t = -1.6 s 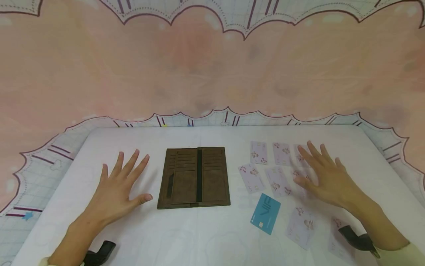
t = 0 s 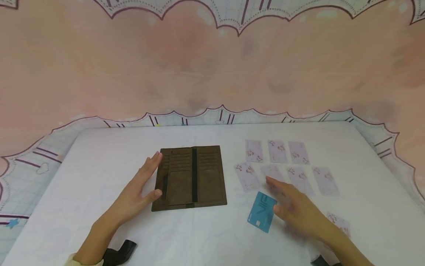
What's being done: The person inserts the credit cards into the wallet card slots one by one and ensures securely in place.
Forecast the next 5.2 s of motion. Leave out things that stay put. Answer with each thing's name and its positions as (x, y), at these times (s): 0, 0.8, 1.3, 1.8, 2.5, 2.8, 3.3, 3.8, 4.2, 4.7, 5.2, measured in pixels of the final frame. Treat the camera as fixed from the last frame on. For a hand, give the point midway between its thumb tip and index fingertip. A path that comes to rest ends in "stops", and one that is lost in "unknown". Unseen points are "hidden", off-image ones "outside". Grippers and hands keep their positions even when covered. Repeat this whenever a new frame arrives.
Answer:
blue VIP card: (263, 212) (262, 210) (263, 210) (265, 210) (263, 203) (252, 190) (223, 176) (204, 163) (193, 157) (187, 152) (186, 154)
left hand: (159, 172) (167, 178) (168, 181) stops
right hand: (264, 191) (256, 209) (256, 209) (258, 204) (263, 188) (254, 177) (226, 164) (207, 152) (198, 146) (192, 142) (190, 145)

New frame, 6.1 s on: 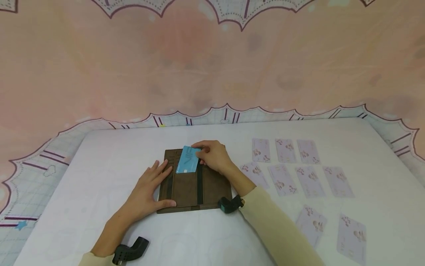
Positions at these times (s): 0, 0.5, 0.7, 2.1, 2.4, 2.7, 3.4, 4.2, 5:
blue VIP card: (188, 160) (187, 162) (186, 163) (186, 164) (185, 165) (186, 165) (185, 167) stops
right hand: (190, 149) (186, 152) (185, 152) (184, 155) (184, 156) (184, 157) (183, 160) (184, 163) (183, 165)

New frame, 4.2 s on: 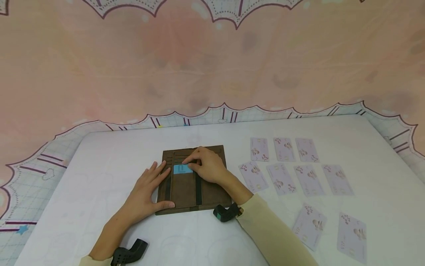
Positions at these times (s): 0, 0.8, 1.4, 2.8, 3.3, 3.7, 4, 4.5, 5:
right hand: (182, 164) (181, 166) (182, 165) (184, 170) (183, 170) (183, 168) (188, 158) (228, 144) (246, 153)

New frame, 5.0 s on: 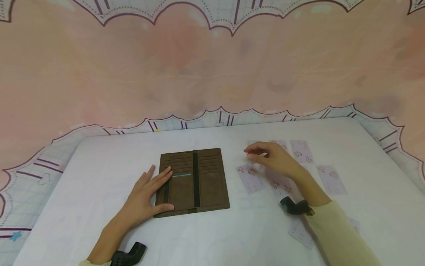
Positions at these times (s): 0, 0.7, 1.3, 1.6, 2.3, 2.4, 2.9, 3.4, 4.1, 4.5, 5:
pale lilac patterned card: (299, 232) (299, 232) (299, 232) (299, 232) (299, 232) (303, 226) (298, 221) (293, 216) (291, 212) (291, 208) (291, 207)
right hand: (242, 154) (284, 168) (309, 203) (309, 210) (304, 222) (302, 223) (297, 217) (291, 212) (286, 209) (287, 204) (287, 199)

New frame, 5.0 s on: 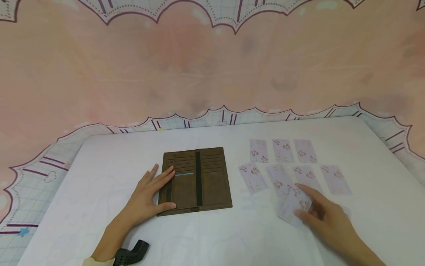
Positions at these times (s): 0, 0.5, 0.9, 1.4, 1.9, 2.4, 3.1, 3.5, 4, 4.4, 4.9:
pale lilac patterned card: (295, 206) (289, 203) (279, 195) (260, 182) (241, 172) (212, 160) (194, 149) (191, 151) (190, 153) (189, 154) (187, 158)
right hand: (291, 198) (287, 191) (279, 184) (261, 171) (241, 161) (214, 149) (196, 140) (192, 142) (192, 144) (191, 145) (188, 148)

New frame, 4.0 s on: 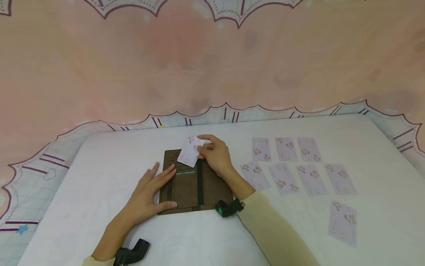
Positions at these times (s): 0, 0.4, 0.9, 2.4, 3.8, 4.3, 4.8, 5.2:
pale lilac patterned card: (191, 151) (190, 153) (188, 157) (186, 158) (185, 163) (184, 165) stops
right hand: (193, 142) (192, 144) (189, 147) (188, 150) (186, 156) (184, 158) (184, 160) (185, 162)

